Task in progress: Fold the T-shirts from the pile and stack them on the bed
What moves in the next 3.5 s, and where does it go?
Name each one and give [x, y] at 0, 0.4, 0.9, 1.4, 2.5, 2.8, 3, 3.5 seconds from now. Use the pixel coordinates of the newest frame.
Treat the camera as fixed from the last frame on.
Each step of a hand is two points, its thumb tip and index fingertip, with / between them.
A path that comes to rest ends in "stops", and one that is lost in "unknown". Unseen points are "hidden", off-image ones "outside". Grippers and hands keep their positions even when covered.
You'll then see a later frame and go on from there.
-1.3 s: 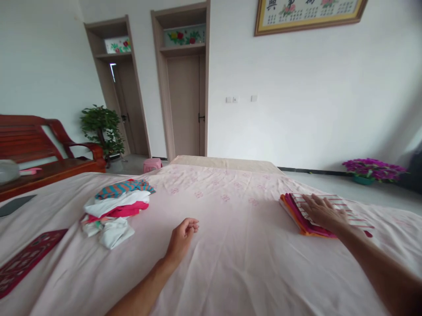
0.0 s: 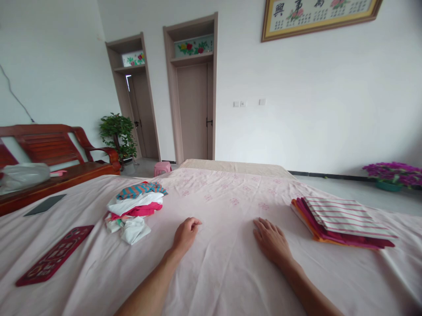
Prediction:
teal and orange striped T-shirt: [141, 190] [141, 190] [141, 190] [148, 189] [220, 232] [220, 233] [220, 233] [232, 237]
left hand: [195, 226]/[200, 224] [195, 227]/[201, 225] [161, 198]/[166, 193] [136, 196]/[134, 190] [200, 222]/[202, 215] [197, 225]/[199, 223] [196, 222]/[197, 222] [194, 217]/[195, 219]
right hand: [257, 231]/[255, 221] [258, 232]/[255, 222] [259, 232]/[255, 223] [259, 232]/[255, 223] [261, 228]/[255, 220] [256, 234]/[249, 226] [260, 234]/[254, 232] [293, 220]/[284, 214]

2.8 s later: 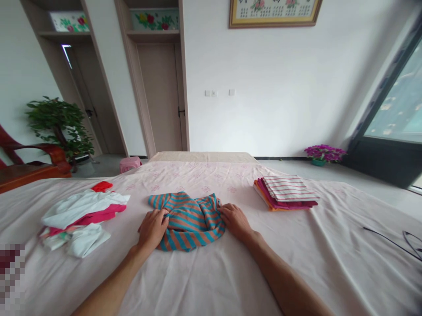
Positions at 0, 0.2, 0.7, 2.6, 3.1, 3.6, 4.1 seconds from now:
teal and orange striped T-shirt: [189, 221] [189, 222] [200, 223] [175, 207] [174, 157] [207, 217] [204, 222]
left hand: [166, 218]/[168, 215] [165, 215]/[167, 214] [162, 211]/[164, 212] unknown
right hand: [223, 216]/[218, 209] [227, 215]/[222, 214] [252, 197]/[247, 194] [221, 178]/[222, 182] [213, 144]/[212, 141] [244, 199]/[244, 195] [255, 218]/[248, 210]

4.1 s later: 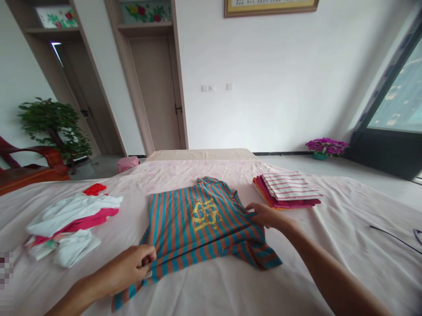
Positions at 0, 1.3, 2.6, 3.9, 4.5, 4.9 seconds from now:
teal and orange striped T-shirt: [196, 226] [192, 220] [194, 216] [192, 217] stops
left hand: [149, 265]/[152, 265] [156, 188]/[154, 184] [177, 220]/[172, 207] [160, 224]/[158, 213] [160, 225]/[159, 211] [166, 233]/[170, 218]
right hand: [253, 218]/[245, 209] [233, 183]/[235, 179] [224, 209]/[223, 198] [230, 254]/[226, 257] [224, 255]/[215, 229] [235, 242]/[229, 244]

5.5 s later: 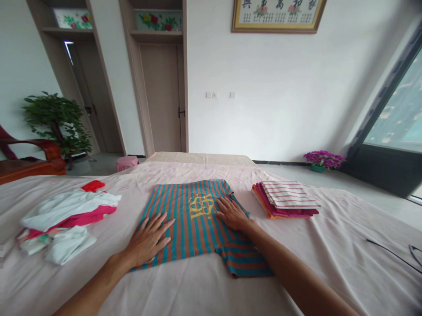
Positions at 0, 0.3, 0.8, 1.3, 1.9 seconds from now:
left hand: [168, 239]/[174, 222] [167, 218]/[170, 218] [168, 212]/[166, 202] stops
right hand: [218, 214]/[218, 201] [231, 204]/[228, 202] [224, 181]/[227, 176] [222, 200]/[217, 204] [198, 193]/[195, 192]

